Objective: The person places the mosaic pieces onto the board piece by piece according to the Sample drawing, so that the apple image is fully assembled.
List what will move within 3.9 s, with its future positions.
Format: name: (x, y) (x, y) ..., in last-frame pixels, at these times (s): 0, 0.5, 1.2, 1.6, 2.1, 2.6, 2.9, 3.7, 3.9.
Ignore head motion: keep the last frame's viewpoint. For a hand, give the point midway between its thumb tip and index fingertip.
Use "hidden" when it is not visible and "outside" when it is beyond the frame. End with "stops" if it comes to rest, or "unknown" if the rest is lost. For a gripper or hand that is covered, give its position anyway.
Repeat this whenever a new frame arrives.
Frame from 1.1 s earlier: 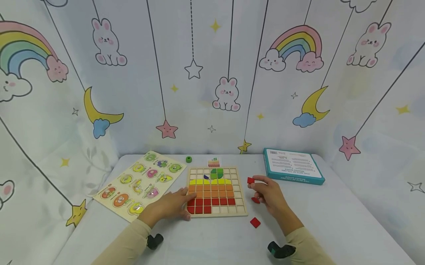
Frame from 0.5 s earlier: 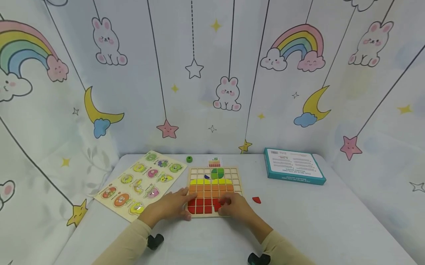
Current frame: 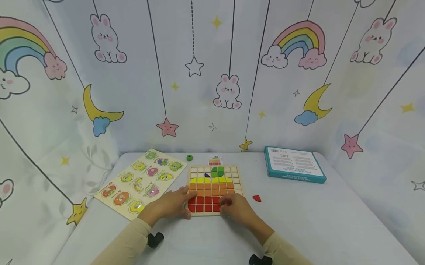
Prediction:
red square mosaic tile: (256, 221) (256, 221) (257, 221) (265, 202) (253, 191) (227, 205) (225, 208) stops
right hand: (221, 208) (267, 202) (259, 222) (265, 199) (255, 191) (227, 207) (226, 208) (235, 202) (257, 191)

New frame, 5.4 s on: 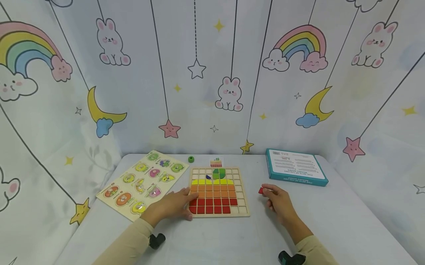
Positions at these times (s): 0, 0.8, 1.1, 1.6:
red quarter-circle mosaic tile: (262, 191) (243, 196) (236, 209) (233, 209)
right hand: (265, 188) (247, 194) (238, 206) (237, 209)

